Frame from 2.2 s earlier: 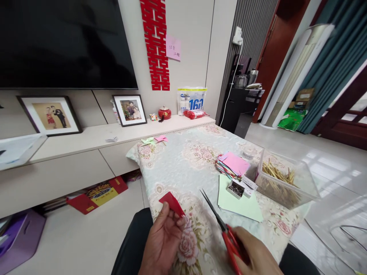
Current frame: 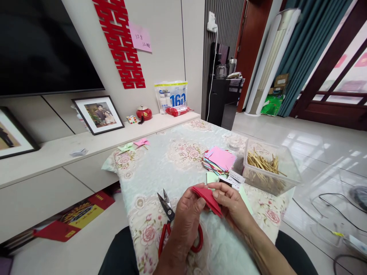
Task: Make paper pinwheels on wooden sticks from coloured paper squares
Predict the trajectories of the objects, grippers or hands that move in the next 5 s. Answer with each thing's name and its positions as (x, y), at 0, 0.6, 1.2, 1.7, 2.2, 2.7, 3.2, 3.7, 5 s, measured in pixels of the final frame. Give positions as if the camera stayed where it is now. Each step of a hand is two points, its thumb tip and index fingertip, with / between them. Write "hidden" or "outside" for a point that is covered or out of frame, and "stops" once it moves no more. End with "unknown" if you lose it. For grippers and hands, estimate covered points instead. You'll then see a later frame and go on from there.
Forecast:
red paper square: (208, 199) (204, 194) (212, 192) (212, 194) (211, 194) (210, 198) (208, 200) (206, 197) (201, 192)
left hand: (206, 197)/(204, 186) (201, 193)/(201, 188) (197, 191)/(201, 192) (200, 194)/(206, 193) (200, 194)/(208, 192) (202, 197)/(207, 191) (205, 200)/(206, 192) (211, 202)/(206, 195) (206, 202)/(203, 197)
right hand: (213, 191)/(207, 187) (212, 195)/(208, 194) (218, 188)/(217, 195) (218, 188)/(218, 195) (218, 188)/(219, 195) (217, 189)/(216, 194) (217, 190)/(214, 191) (214, 192)/(211, 186) (210, 196)/(210, 192)

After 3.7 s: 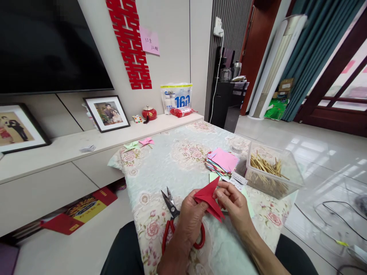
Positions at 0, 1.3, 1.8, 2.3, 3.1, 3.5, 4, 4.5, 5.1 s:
red paper square: (209, 196) (205, 190) (206, 185) (202, 190) (213, 182) (206, 187) (196, 190) stops
left hand: (214, 200)/(210, 193) (209, 200)/(206, 195) (206, 193)/(206, 191) (206, 190)/(205, 194) (198, 192)/(188, 191) (211, 198)/(215, 204) (197, 190)/(195, 188) (200, 191)/(194, 186) (203, 193)/(198, 190)
right hand: (218, 190)/(215, 186) (213, 195)/(214, 191) (214, 193)/(215, 187) (210, 197)/(210, 191) (222, 190)/(223, 198) (214, 201)/(208, 198) (212, 206)/(201, 192) (212, 204)/(203, 199) (215, 203)/(207, 202)

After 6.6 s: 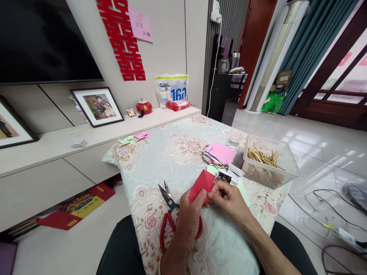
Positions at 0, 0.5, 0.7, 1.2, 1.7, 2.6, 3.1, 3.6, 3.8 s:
red paper square: (202, 186) (201, 185) (205, 188) (204, 194) (205, 198) (209, 195) (207, 192) (195, 189) (193, 188)
left hand: (204, 191)/(206, 198) (205, 190)/(206, 197) (207, 191)/(206, 197) (211, 199)/(208, 204) (208, 203)/(207, 202) (208, 192)/(209, 188) (210, 196)/(209, 189) (198, 188)/(196, 186) (196, 187)/(193, 186)
right hand: (208, 193)/(213, 200) (207, 195)/(212, 201) (221, 182)/(219, 180) (219, 189)/(209, 174) (215, 199)/(205, 178) (211, 195)/(212, 172) (209, 195)/(211, 173) (216, 189)/(214, 186) (210, 198)/(204, 199)

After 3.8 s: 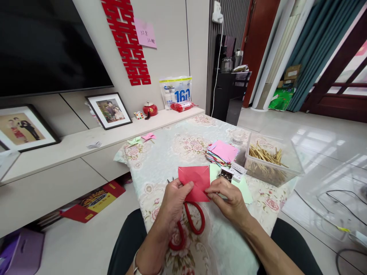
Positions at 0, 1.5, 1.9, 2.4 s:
red paper square: (194, 183) (202, 187) stops
left hand: (197, 182)/(195, 181) (206, 191)/(206, 191) (206, 192)/(205, 192) (203, 191)/(203, 194)
right hand: (210, 192)/(205, 193) (210, 194)/(212, 201) (210, 194)/(212, 201) (209, 191)/(210, 196)

